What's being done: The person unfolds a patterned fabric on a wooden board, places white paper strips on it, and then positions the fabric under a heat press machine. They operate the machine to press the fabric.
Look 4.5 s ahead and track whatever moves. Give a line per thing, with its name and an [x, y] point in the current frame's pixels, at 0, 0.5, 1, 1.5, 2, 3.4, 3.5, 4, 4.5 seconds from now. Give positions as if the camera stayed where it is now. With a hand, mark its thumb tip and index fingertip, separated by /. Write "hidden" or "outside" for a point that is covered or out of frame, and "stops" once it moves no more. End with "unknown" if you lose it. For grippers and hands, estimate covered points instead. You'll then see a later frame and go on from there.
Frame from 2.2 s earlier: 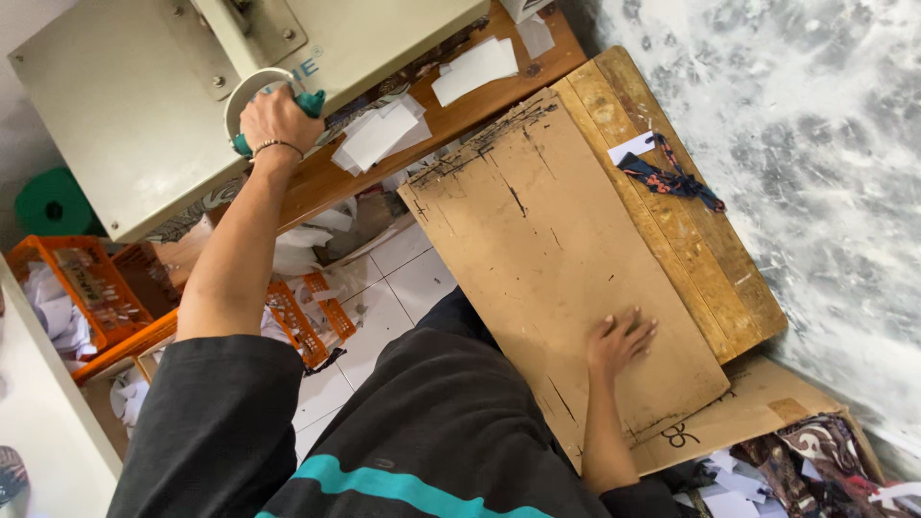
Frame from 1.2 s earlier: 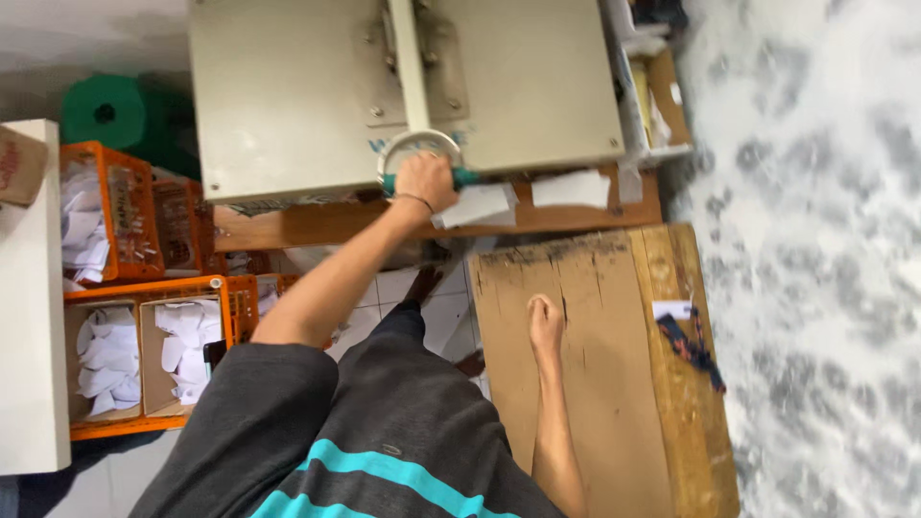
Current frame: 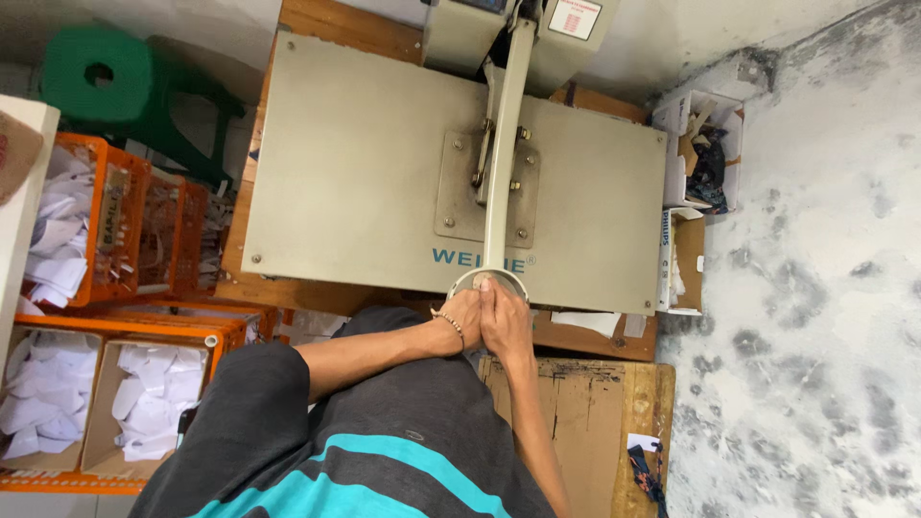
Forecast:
right hand: [488, 283]/[482, 287] [489, 270]/[484, 270] [493, 269]/[489, 270] [490, 272]/[486, 277] [488, 274]/[484, 278] [495, 269]/[491, 269] [495, 270]/[490, 271] stops

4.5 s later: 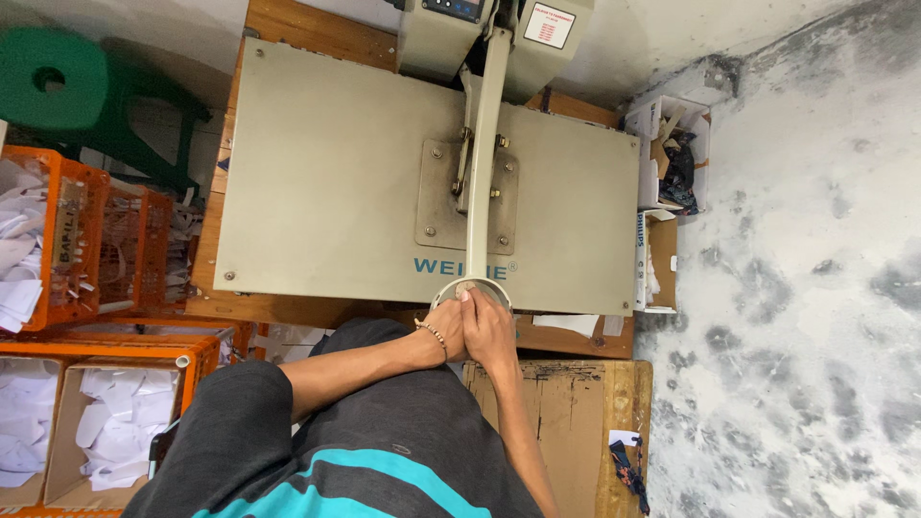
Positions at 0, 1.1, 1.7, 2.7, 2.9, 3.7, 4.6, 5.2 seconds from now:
beige heat press lid with lever handle: [460, 190] [462, 183] [466, 179] [466, 184] [464, 180] [459, 160] stops
left hand: [475, 337]/[466, 329] [479, 336]/[468, 328] [480, 329]/[471, 324] [481, 334]/[471, 325] [481, 334]/[469, 324] [483, 314]/[473, 301] [475, 320]/[468, 309] [465, 326]/[467, 297]

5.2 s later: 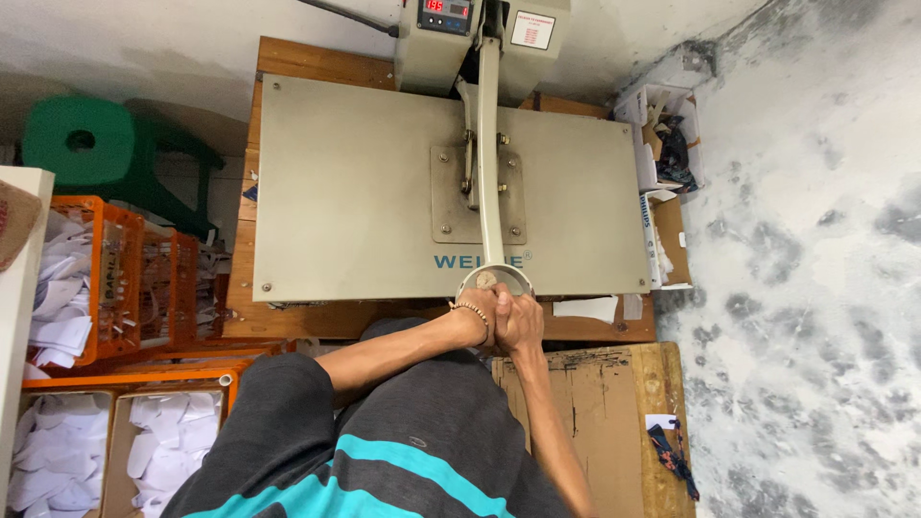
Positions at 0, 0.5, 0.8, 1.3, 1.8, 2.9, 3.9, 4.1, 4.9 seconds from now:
beige heat press lid with lever handle: [471, 193] [456, 198] [445, 212] [520, 80] outside stops
brown batik fabric on cardboard backing: hidden hidden hidden hidden [501, 176] [467, 155] [430, 155] [430, 161] [625, 419]
left hand: [492, 338]/[488, 312] [487, 340]/[480, 314] [490, 353]/[492, 330] [634, 176]/[666, 89] [384, 210]/[382, 207] [256, 109]/[243, 111] [202, 154]/[196, 139] [178, 188]/[176, 184] [519, 273]/[524, 250]
right hand: [504, 293]/[490, 291] [498, 294]/[487, 297] [499, 331]/[495, 314] [681, 147]/[746, 41] [595, 143]/[610, 106] [639, 150]/[643, 143] [583, 162]/[602, 138] [585, 196]/[596, 174] outside

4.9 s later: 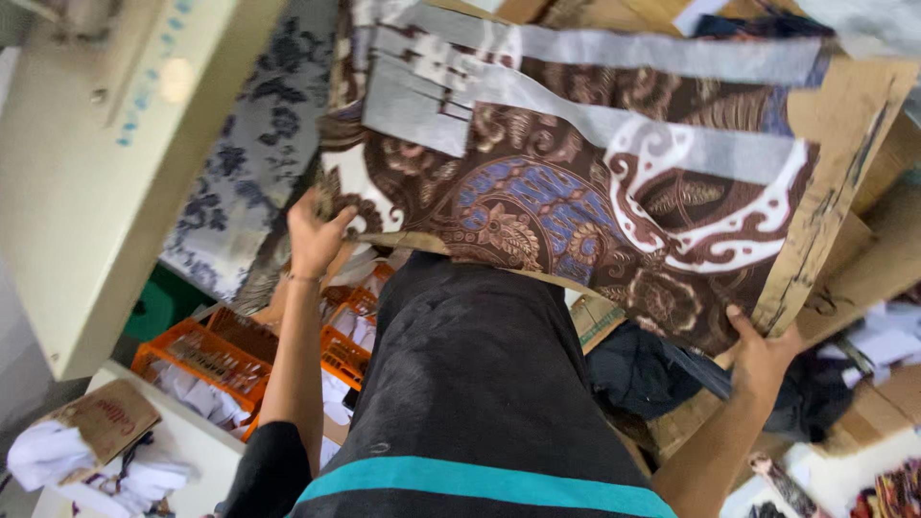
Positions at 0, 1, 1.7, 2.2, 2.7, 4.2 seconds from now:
brown batik fabric on cardboard backing: [576, 165] [633, 132] [627, 139] stops
small grey-white interfaced fabric strips: [417, 98] [417, 98] [417, 98] [545, 51] [542, 53] [532, 43]
left hand: [355, 210]/[337, 194] [510, 122]/[482, 108] [496, 117]/[491, 116] [525, 63]/[535, 33] [521, 59]/[535, 24] [514, 21]/[516, 6]
right hand: [730, 309]/[755, 293] [732, 229]/[766, 243] [767, 216]/[784, 216] [572, 86]/[586, 62] [556, 75]/[571, 59] [550, 66]/[555, 60]

